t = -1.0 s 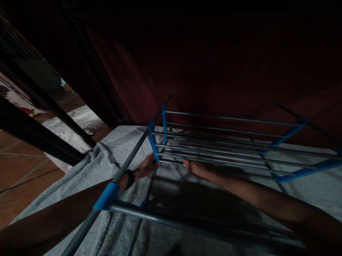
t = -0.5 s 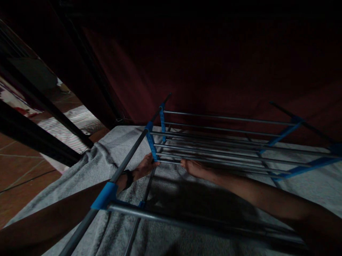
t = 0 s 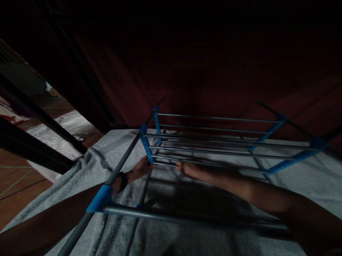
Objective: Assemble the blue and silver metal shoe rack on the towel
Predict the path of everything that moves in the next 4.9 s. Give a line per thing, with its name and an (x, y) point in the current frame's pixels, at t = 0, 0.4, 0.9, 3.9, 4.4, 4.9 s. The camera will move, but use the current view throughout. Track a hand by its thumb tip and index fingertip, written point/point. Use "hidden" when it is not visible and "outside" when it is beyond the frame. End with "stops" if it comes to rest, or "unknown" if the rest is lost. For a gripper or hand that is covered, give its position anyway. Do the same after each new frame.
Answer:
blue and silver shoe rack: (210, 159) (209, 160) (209, 160) hidden (203, 156) (203, 154)
silver metal rod: (207, 169) (206, 171) (211, 171) (204, 165) (210, 164) (209, 162)
right hand: (178, 169)/(178, 172) (184, 174)/(176, 165) (208, 189)/(197, 183) unknown

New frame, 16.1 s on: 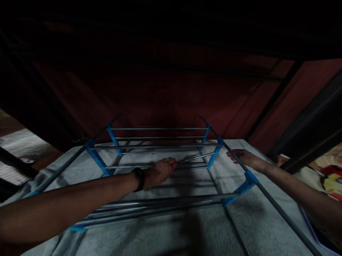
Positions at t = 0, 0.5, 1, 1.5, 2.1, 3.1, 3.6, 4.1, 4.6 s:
silver metal rod: (166, 166) (152, 171) (161, 169) (156, 169) (155, 159) hidden hidden (157, 160) (156, 159)
left hand: (170, 172)/(176, 169) (146, 172)/(149, 173) unknown
right hand: (229, 157)/(226, 157) (205, 167)/(196, 166) (146, 177)/(141, 181) (127, 181)/(121, 182) (114, 165)/(110, 162) unknown

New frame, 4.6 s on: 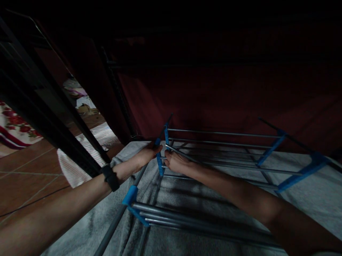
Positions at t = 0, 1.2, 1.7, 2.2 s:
blue and silver shoe rack: (214, 172) (220, 177) stops
silver metal rod: (216, 169) (219, 185) (217, 186) hidden
right hand: (164, 161)/(165, 158) (186, 182)/(179, 183) (197, 192)/(192, 191) unknown

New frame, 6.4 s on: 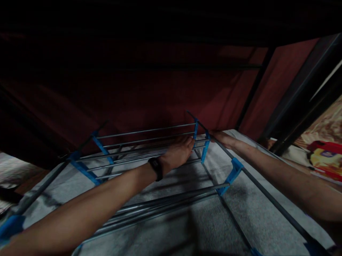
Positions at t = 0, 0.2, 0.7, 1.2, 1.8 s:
silver metal rod: (150, 153) (149, 151) (146, 149) (145, 150) (143, 149)
left hand: (192, 151)/(195, 142) (204, 143)/(206, 141) (206, 140)/(205, 141) (206, 139)/(204, 141) (207, 144)/(207, 141)

